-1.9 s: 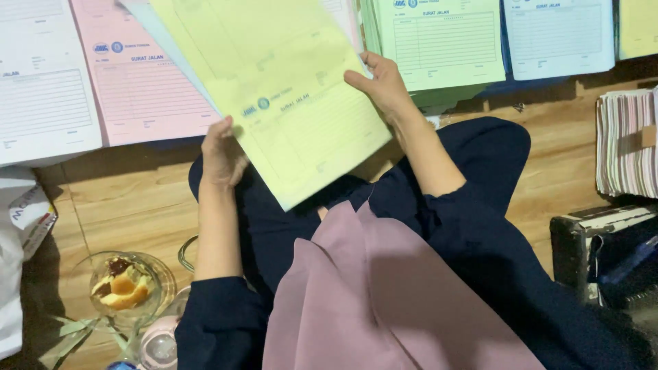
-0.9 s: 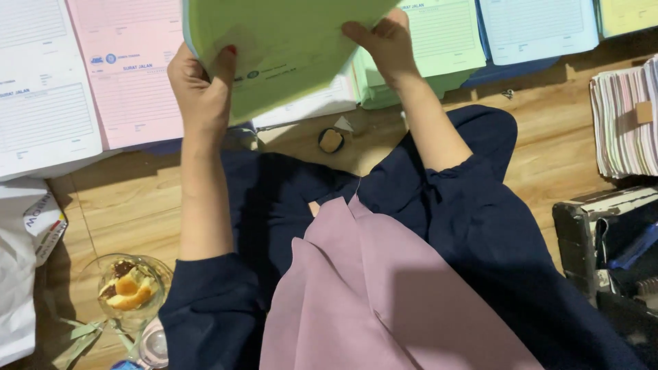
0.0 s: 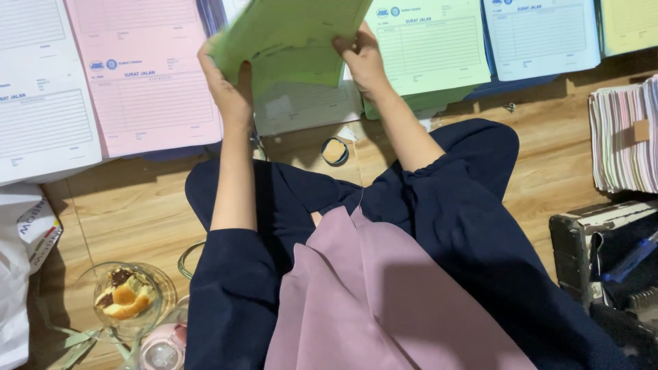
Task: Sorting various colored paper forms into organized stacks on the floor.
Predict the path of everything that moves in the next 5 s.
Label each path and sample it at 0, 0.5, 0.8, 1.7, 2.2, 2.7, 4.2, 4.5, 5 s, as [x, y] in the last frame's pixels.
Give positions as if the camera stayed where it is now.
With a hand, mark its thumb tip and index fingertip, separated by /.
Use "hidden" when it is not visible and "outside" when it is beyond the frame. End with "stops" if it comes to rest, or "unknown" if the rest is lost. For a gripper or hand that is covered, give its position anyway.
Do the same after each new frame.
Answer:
yellow-topped set of paper forms: [291, 29] [287, 33] [295, 42] [289, 45] [285, 56] [290, 61] [288, 70] stops
white-topped set of paper forms: [36, 84] [36, 84] [36, 84] [36, 84] [36, 84] [36, 84] [36, 84] [21, 113] [28, 123]
left hand: [248, 57]/[219, 34] [248, 78]/[227, 50] [245, 71]/[240, 48] [255, 79]/[229, 44] [288, 140]/[270, 92] [281, 143]/[271, 104] [80, 193]/[27, 145] [35, 185]/[32, 172] [57, 194]/[53, 176]
right hand: [335, 41]/[335, 14] [337, 67]/[345, 46] [344, 66]/[347, 56] [342, 83]/[340, 66] [336, 111]/[336, 81] [346, 130]/[347, 98] [347, 157]/[345, 143] [348, 160]/[344, 153] [347, 164]/[342, 159]

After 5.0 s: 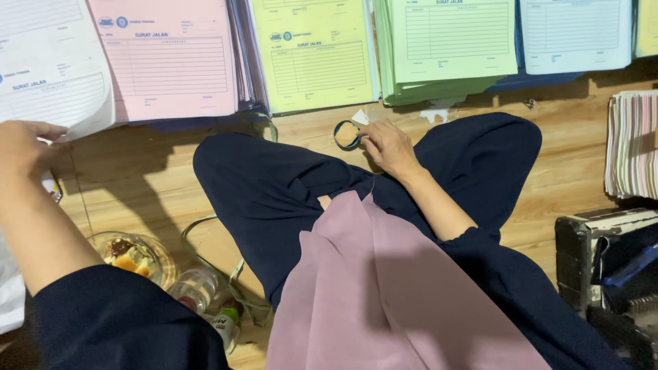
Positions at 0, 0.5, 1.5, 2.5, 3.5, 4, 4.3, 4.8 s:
white-topped set of paper forms: [46, 67] [51, 47] [158, 53] [297, 82] [334, 6] [331, 3] [334, 5] [327, 9]
left hand: [67, 150]/[63, 131] [6, 29]/[17, 44] [190, 123]/[184, 113] [270, 108]/[212, 63] [266, 16]/outside [286, 18]/outside outside [283, 40]/[264, 5]
right hand: [365, 140]/[361, 135] [362, 139]/[359, 133] [359, 142]/[356, 137] [344, 71]/[342, 54] [384, 23]/[385, 11] [371, 30]/[378, 12] [377, 25]/[382, 8] [358, 59]/[361, 61]

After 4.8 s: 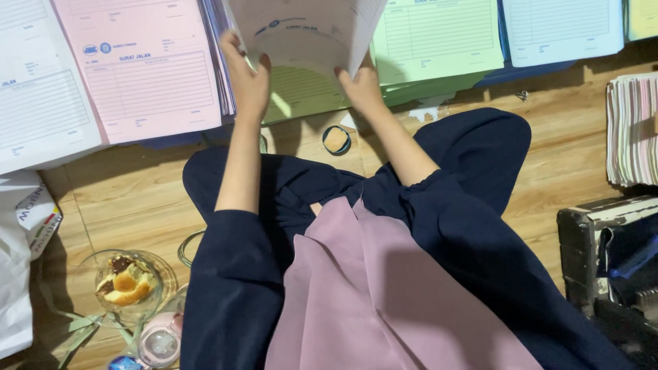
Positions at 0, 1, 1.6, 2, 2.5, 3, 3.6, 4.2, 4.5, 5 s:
white-topped set of paper forms: [303, 26] [292, 45] stops
yellow-topped set of paper forms: [643, 18] [643, 18] [643, 18] [643, 18] [643, 18] [643, 18] outside outside outside [625, 14]
left hand: [263, 60]/[240, 29] [261, 85]/[261, 77] [261, 88]/[258, 73] [322, 132]/[320, 122] [314, 143]/[313, 137] [305, 132]/[300, 126] [301, 128]/[298, 123] [299, 126]/[295, 120] [297, 130]/[293, 124] [296, 134]/[294, 128]
right hand: [340, 70]/[345, 71] [349, 65]/[343, 36] [358, 73]/[351, 53] [345, 138]/[342, 129] [391, 112]/[389, 110] [614, 10]/[641, 1] [642, 7]/outside outside outside [493, 46]/[511, 34]

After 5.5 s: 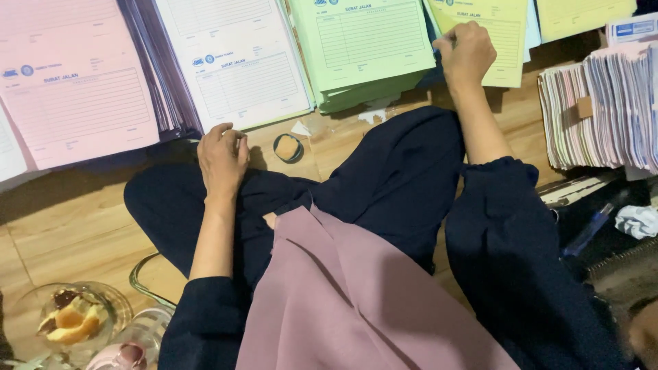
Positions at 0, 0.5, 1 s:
yellow-topped set of paper forms: [485, 26] [378, 45] [353, 52]
right hand: [439, 41]/[450, 45] [342, 59]/[340, 60] [331, 93]/[327, 84]

